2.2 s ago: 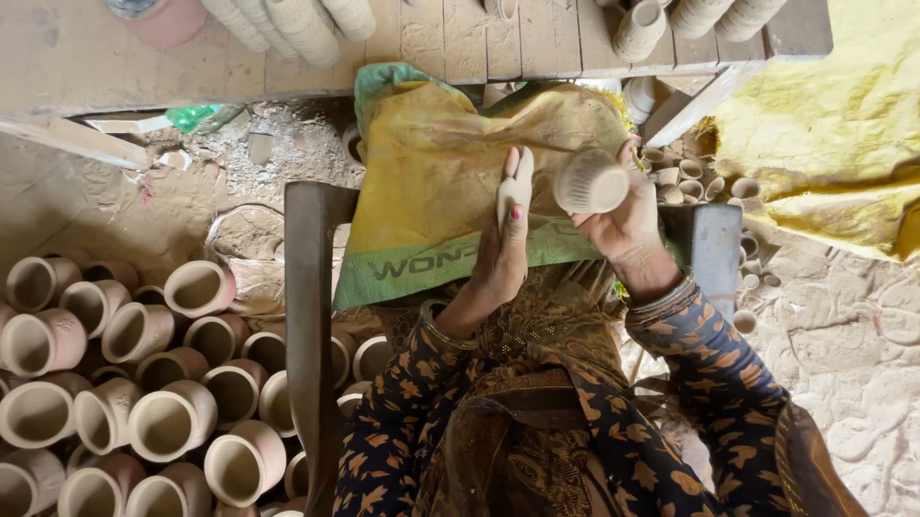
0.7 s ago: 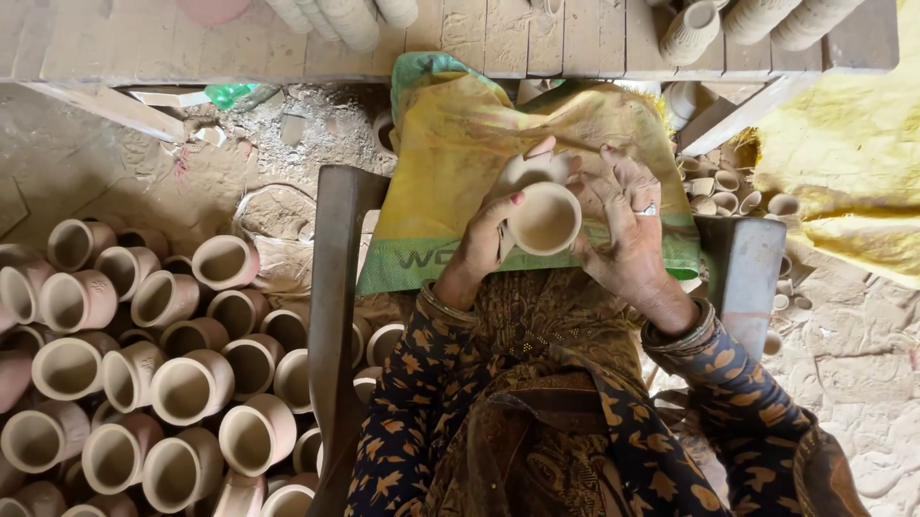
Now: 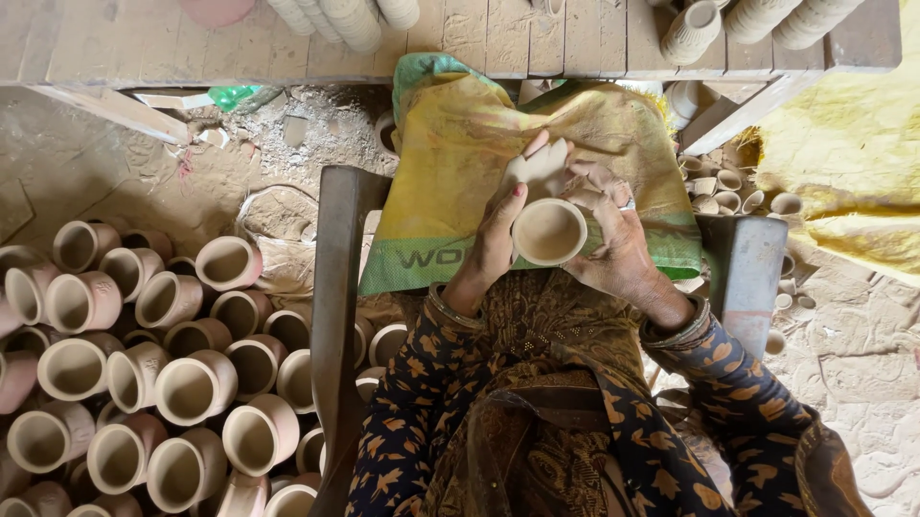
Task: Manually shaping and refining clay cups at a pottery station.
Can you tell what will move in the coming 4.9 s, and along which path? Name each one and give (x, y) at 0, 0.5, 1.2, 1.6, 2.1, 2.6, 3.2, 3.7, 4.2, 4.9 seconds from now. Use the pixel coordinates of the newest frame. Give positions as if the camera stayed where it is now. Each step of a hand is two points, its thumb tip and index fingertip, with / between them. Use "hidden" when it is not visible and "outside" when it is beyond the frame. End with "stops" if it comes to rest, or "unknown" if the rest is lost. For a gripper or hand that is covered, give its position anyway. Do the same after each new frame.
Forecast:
ribbed clay cup: (549, 231) (574, 232) (580, 229) (584, 234) (576, 225) (577, 209) (636, 203) (622, 214) (602, 245) (588, 251)
piece of sandpaper: (536, 169) (554, 206) (566, 202) (578, 202) (531, 155) (524, 167) (541, 186) (561, 202) (591, 231) (616, 234)
left hand: (518, 182)/(542, 133) (560, 220)/(574, 162) (568, 205)/(574, 150) (581, 217)/(577, 155) (525, 182)/(531, 121) (512, 197)/(521, 130) (535, 218)/(546, 157) (563, 231)/(561, 166) (600, 238)/(588, 172) (620, 243)/(630, 181)
right hand: (553, 250)/(565, 198) (550, 255)/(573, 191) (565, 249)/(567, 195) (569, 246)/(575, 204) (557, 263)/(558, 194) (586, 251)/(567, 187) (663, 157)/(605, 195) (649, 171)/(592, 201) (579, 239)/(572, 192) (574, 216)/(575, 192)

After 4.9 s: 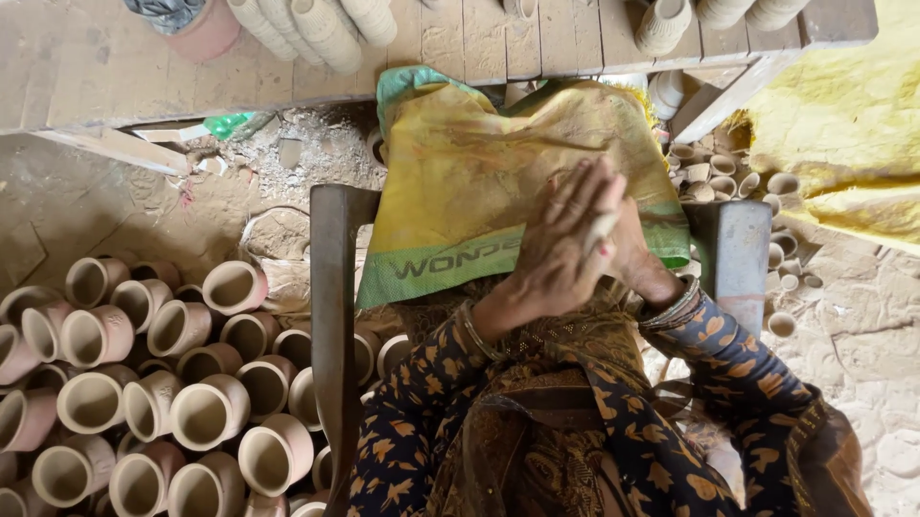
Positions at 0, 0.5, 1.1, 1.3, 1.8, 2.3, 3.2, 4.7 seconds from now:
ribbed clay cup: (578, 248) (569, 252) (591, 210) (602, 214) (597, 214) (601, 223) (589, 199) (582, 218)
piece of sandpaper: (601, 230) (545, 165) (572, 189) (565, 182) (585, 209) (567, 205) (554, 241) (532, 186)
left hand: (605, 238)/(609, 177) (530, 177)/(542, 131) (557, 217)/(556, 196) (584, 233)/(597, 196) (600, 242)/(598, 234) (598, 240)/(599, 233) (575, 223)/(585, 217) (565, 239)/(570, 218)
right hand: (562, 215)/(562, 191) (554, 240)/(568, 228) (620, 170)/(581, 179) (585, 195)/(584, 175) (613, 186)/(583, 185) (591, 204)/(586, 183) (601, 178)/(568, 166) (587, 190)/(561, 200)

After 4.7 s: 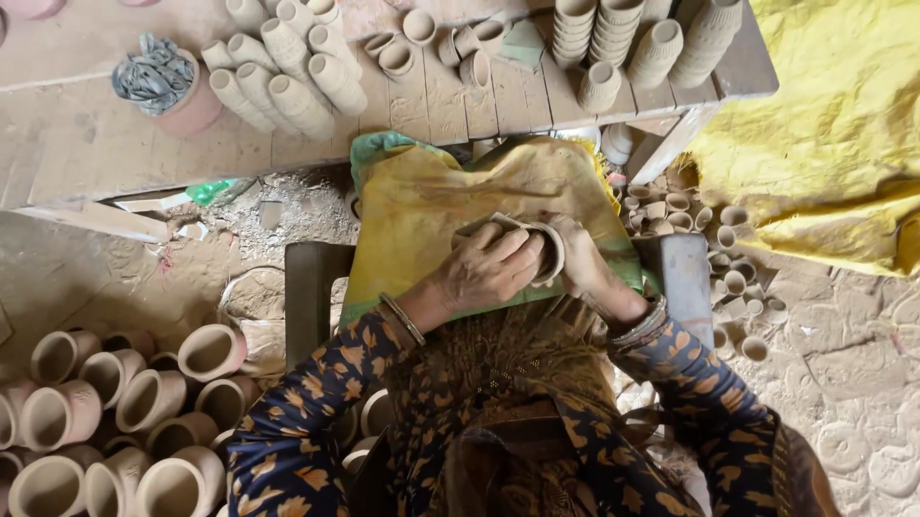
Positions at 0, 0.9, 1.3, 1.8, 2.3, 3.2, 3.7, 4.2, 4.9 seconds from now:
ribbed clay cup: (548, 251) (550, 254) (549, 259) (550, 261) (590, 235) (573, 238) (553, 260) (562, 252) (553, 234)
piece of sandpaper: (496, 225) (535, 248) (537, 246) (536, 270) (466, 248) (482, 238) (534, 232) (529, 229) (522, 224)
left hand: (531, 271)/(533, 252) (551, 275)/(555, 270) (549, 275)/(554, 264) (542, 279)/(554, 273) (464, 242)/(458, 216) (480, 249)/(484, 227) (543, 261)/(526, 208) (558, 254)/(561, 215) (514, 252)/(512, 204)
right hand: (549, 225)/(527, 237) (543, 233)/(522, 232) (539, 252)/(532, 228) (545, 242)/(537, 241) (615, 197)/(572, 210) (598, 202)/(553, 208) (562, 217)/(534, 223) (549, 237)/(537, 229) (579, 197)/(539, 205)

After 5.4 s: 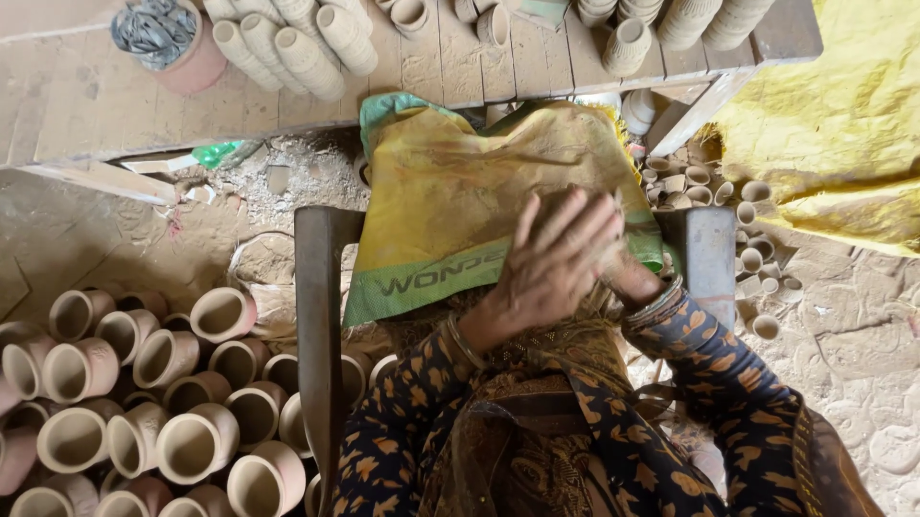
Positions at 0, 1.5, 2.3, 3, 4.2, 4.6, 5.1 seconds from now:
ribbed clay cup: hidden (572, 170) (606, 208) (586, 187) (543, 188) (552, 174) (529, 191)
piece of sandpaper: hidden (488, 196) (492, 210) (503, 209) (510, 217) (496, 197) (484, 198)
left hand: (600, 250)/(610, 211) (461, 189)/(485, 170) (464, 206)/(473, 182) (499, 219)/(494, 190) (502, 214)/(509, 193) (494, 215)/(501, 189) (482, 206)/(488, 163)
right hand: (566, 225)/(557, 214) (555, 198)/(576, 162) (617, 156)/(575, 184) (626, 149)/(578, 163) (582, 171)/(543, 166) (601, 153)/(530, 180) (556, 186)/(534, 199)

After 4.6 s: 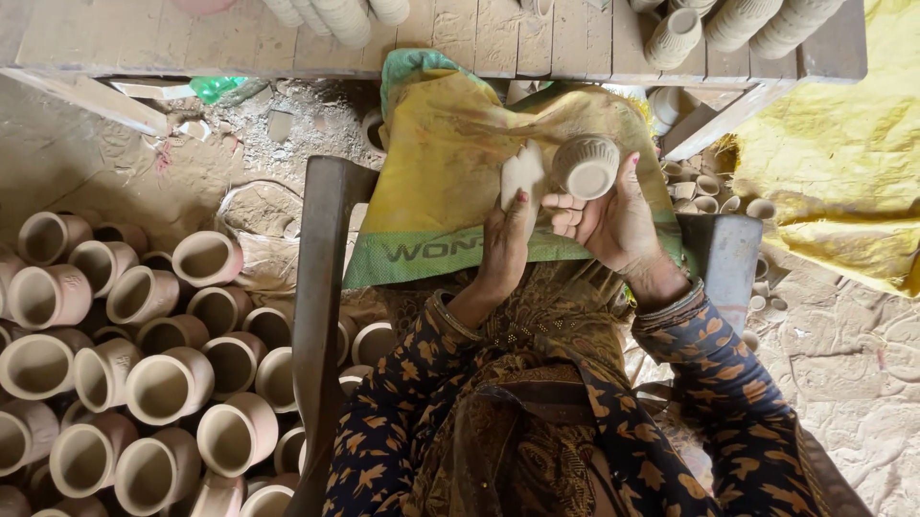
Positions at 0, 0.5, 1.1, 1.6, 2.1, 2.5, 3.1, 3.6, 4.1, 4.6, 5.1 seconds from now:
ribbed clay cup: (585, 167) (556, 181) (571, 168) (582, 177) (577, 183) (571, 179) (517, 227) (528, 220) (545, 195) (566, 173) (581, 184)
piece of sandpaper: (522, 181) (517, 180) (529, 180) (562, 195) (535, 214) (535, 219) (507, 187) (501, 189) (526, 237) (541, 232) (516, 200)
left hand: (519, 199)/(527, 174) (516, 187)/(525, 144) (529, 203)/(535, 176) (572, 220)/(556, 164) (529, 194)/(540, 164) (523, 192)/(551, 189) (472, 176)/(501, 149) (476, 185)/(478, 153) (493, 199)/(542, 192) (505, 203)/(543, 195) (502, 209)/(507, 160)
right hand: (639, 153)/(560, 169) (587, 180)/(558, 189) (571, 196)/(571, 181) (563, 207)/(558, 206) (562, 220)/(564, 221) (561, 217)/(561, 202) (535, 260)/(508, 249) (538, 247)/(523, 244) (546, 238)/(538, 228) (556, 210)/(556, 205) (626, 170)/(606, 152)

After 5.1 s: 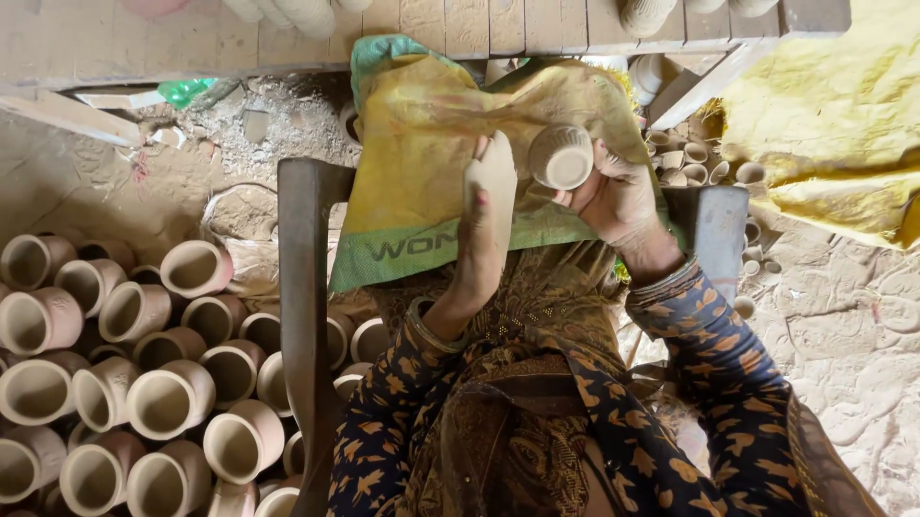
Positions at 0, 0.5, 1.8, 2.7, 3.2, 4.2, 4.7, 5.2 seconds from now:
ribbed clay cup: (561, 157) (550, 165) (572, 158) outside outside outside outside outside
piece of sandpaper: (493, 180) (652, 275) (497, 127) (413, 86) (411, 75) (417, 83) (423, 83) (425, 84)
left hand: (478, 190)/(481, 138) (664, 278)/(709, 259) (497, 129)/(495, 92) (398, 60)/(406, 58) (394, 53)/(407, 57) (399, 62)/(418, 66) (412, 62)/(430, 67) (414, 67)/(427, 70)
right hand: (604, 139)/(584, 122) (583, 145)/(558, 142) (602, 150)/(580, 142) (723, 15)/(665, 22) (613, 31)/outside (613, 24)/outside (473, 33)/(479, 12) outside/(544, 10)

